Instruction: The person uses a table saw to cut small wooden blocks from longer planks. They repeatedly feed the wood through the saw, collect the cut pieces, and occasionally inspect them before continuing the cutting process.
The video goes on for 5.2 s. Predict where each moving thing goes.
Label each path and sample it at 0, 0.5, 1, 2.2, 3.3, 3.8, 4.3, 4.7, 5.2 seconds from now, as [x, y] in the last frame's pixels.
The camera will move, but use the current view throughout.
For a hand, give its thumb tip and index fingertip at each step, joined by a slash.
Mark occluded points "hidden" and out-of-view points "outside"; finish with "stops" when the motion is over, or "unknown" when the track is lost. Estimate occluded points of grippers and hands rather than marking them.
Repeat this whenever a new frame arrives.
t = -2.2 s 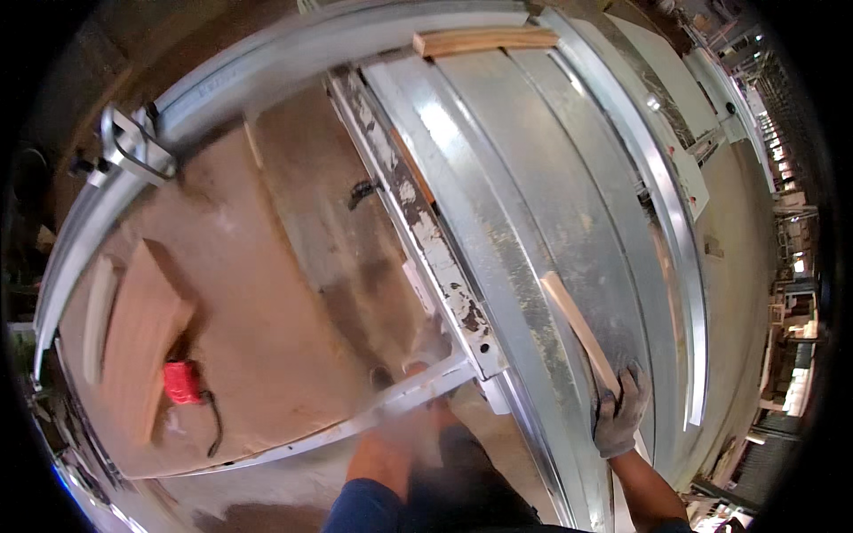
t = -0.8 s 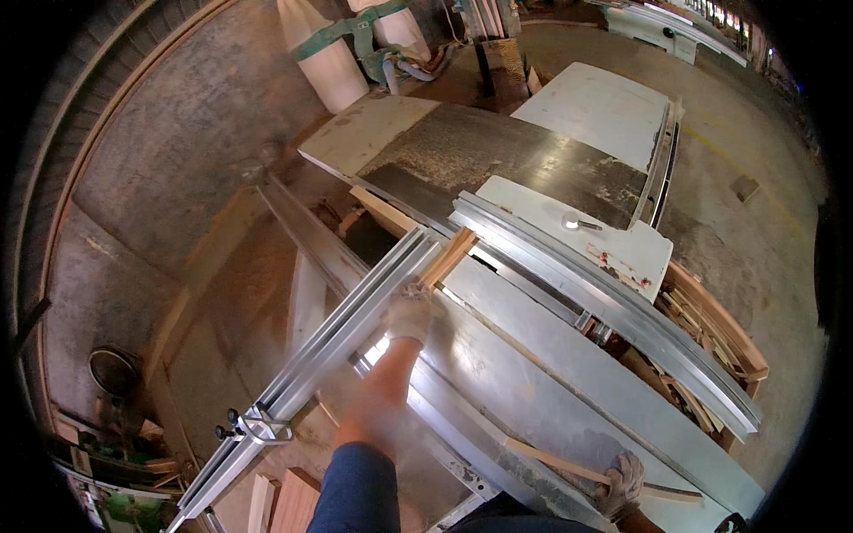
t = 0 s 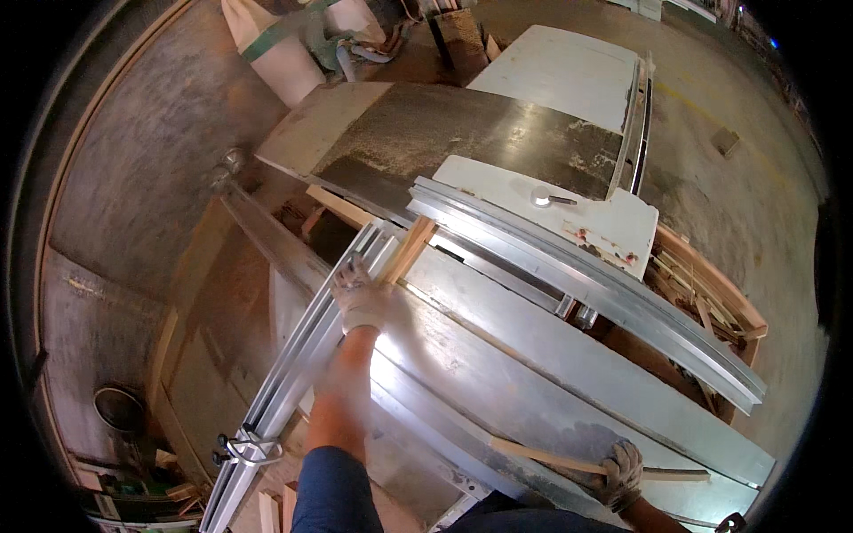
long thin wooden push stick: [600, 468] [594, 442] [546, 283] [556, 239] [550, 232] [544, 225] [536, 210] [515, 195] [544, 187]
short profiled wooden strip: [407, 252] [403, 250] [401, 249] [388, 245] [382, 242] stops
small wooden block: hidden hidden hidden hidden hidden hidden [377, 207] [375, 211] [404, 194]
saw sliding table with crosscut fence: [380, 393] [372, 389] [389, 389] [391, 381] [388, 378] stops
left hand: [390, 283]/[358, 255] [386, 283]/[350, 261] [384, 278]/[351, 256] [379, 272]/[347, 250] [372, 269]/[342, 248] stops
right hand: [596, 473]/[608, 465] [596, 451]/[602, 446] [549, 293]/[542, 275] [513, 237]/[493, 222] [500, 230]/[483, 216] [491, 224]/[475, 211] [471, 210]/[456, 196] [445, 202]/[434, 189] [483, 187]/[468, 173]

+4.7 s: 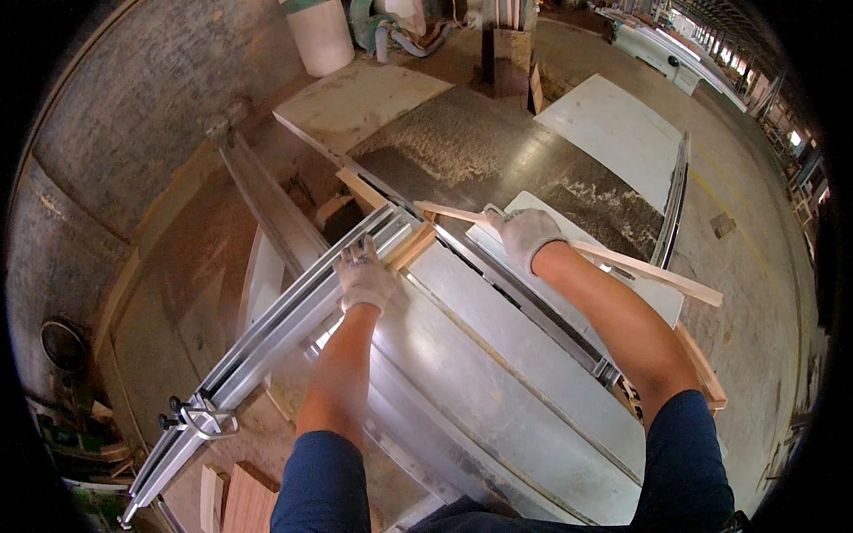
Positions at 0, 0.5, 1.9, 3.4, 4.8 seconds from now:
long thin wooden push stick: [580, 248] [609, 251] hidden hidden hidden
short profiled wooden strip: [409, 248] [412, 248] [403, 259] [366, 283] [366, 283]
small wooden block: [428, 213] [466, 206] [483, 204] [337, 505] [251, 488]
saw sliding table with crosscut fence: [380, 382] [380, 381] [375, 379] [287, 477] [287, 477]
left hand: [395, 270]/[366, 236] [394, 269]/[367, 235] [381, 283]/[369, 239] [287, 525]/[241, 500] [242, 508]/[238, 491]
right hand: [510, 230]/[498, 211] [553, 230]/[539, 208] [486, 221]/[487, 195] [327, 519]/[331, 508] [246, 507]/[233, 488]

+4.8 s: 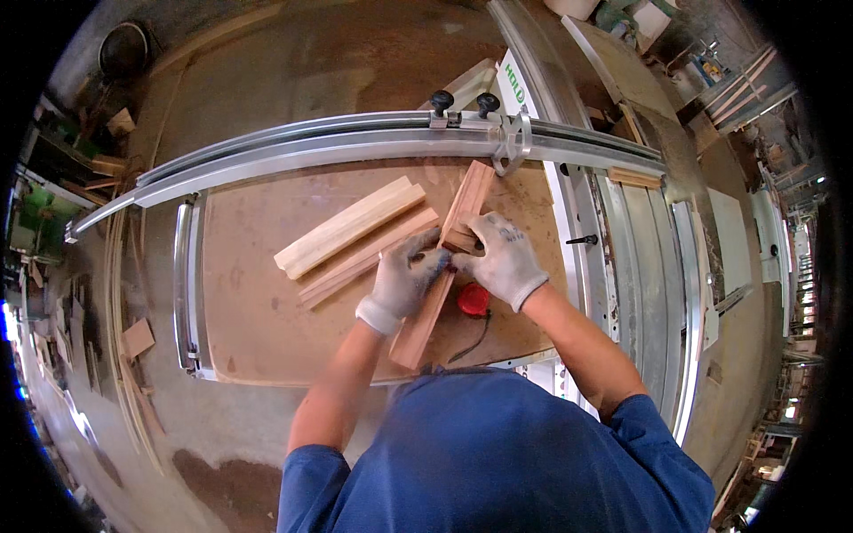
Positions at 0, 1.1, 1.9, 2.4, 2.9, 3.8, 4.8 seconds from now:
small wooden block: [461, 240] [455, 240] [455, 236] [444, 236] stops
left hand: [444, 255]/[436, 234] [453, 226]/[442, 225] [452, 225]/[438, 228] [440, 227]/[427, 226] stops
right hand: [461, 254]/[468, 222] [469, 232]/[468, 243] [472, 250]/[461, 257] [450, 290]/[463, 259] [440, 286]/[456, 249] [442, 281]/[454, 246] [447, 278]/[455, 268]

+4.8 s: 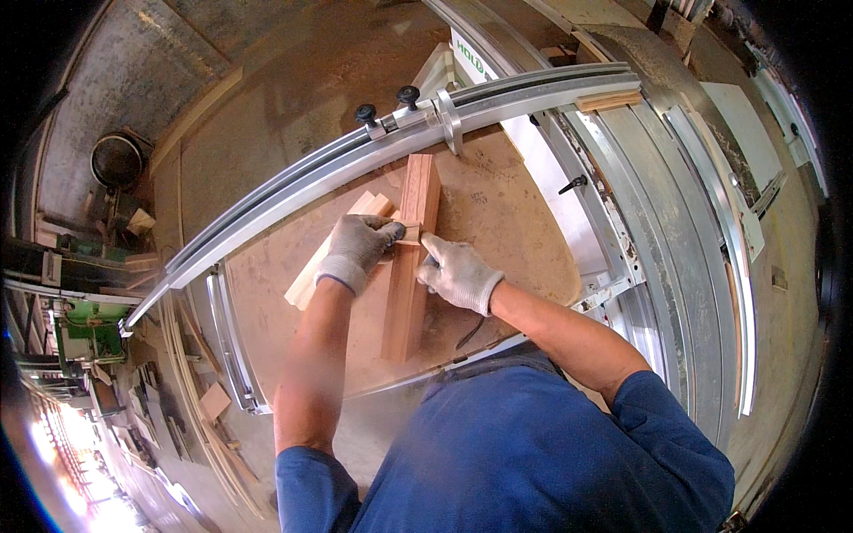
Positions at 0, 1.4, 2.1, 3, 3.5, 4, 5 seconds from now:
small wooden block: [408, 233] [423, 226] stops
left hand: [402, 226]/[397, 231] [423, 271]/[407, 242] [425, 269]/[411, 234] [422, 262]/[411, 234] [425, 263]/[412, 233] [424, 257]/[413, 228] [417, 241]/[408, 221]
right hand: [421, 271]/[429, 260] [433, 240]/[427, 213] [441, 240]/[429, 212] [441, 242]/[430, 212] [440, 242]/[430, 212] [440, 242]/[431, 213] [431, 241]/[433, 217]

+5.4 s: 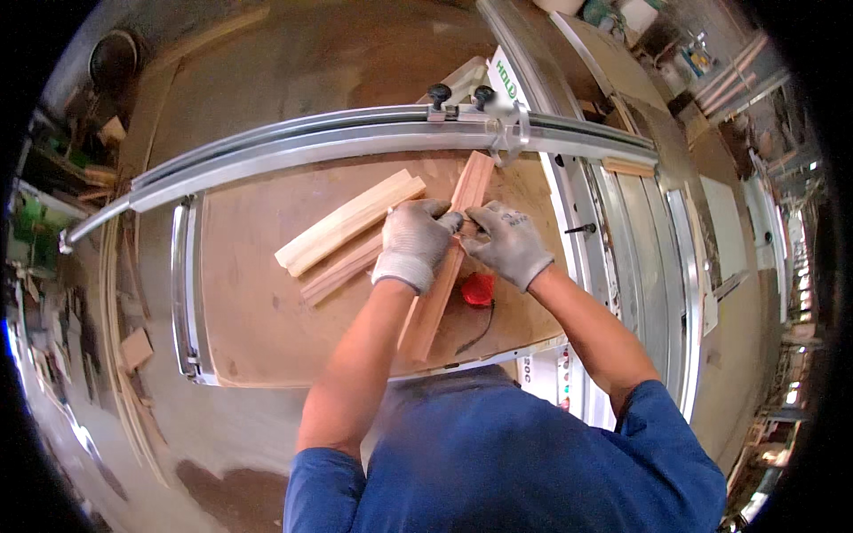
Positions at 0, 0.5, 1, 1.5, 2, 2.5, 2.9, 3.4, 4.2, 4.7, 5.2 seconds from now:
left hand: [455, 216]/[444, 208] [438, 220]/[428, 210] stops
right hand: [464, 242]/[469, 216] [443, 278]/[460, 244] [442, 274]/[457, 240] [444, 275]/[458, 235] [447, 279]/[462, 238] [445, 280]/[465, 235] [438, 287]/[458, 248] [438, 286]/[458, 244] [442, 285]/[457, 247] [446, 285]/[465, 244] [446, 281]/[471, 230]

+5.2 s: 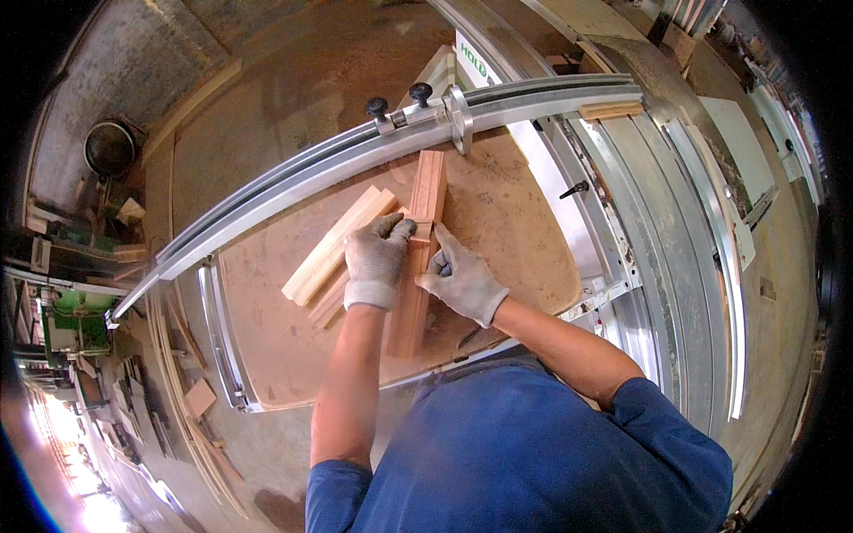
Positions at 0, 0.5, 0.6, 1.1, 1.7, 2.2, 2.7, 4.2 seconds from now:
left hand: [407, 223]/[399, 219] [413, 222]/[406, 223] [414, 221]/[407, 221] [440, 303]/[400, 277] [443, 302]/[405, 276] [442, 301]/[405, 276] [444, 294]/[403, 265] [435, 273]/[377, 238]
right hand: [423, 281]/[442, 225] [434, 258]/[444, 214] [433, 246]/[435, 205] [435, 237]/[432, 210] [439, 236]/[432, 208] [440, 236]/[437, 209] [440, 238]/[437, 211] [478, 277]/[477, 261]

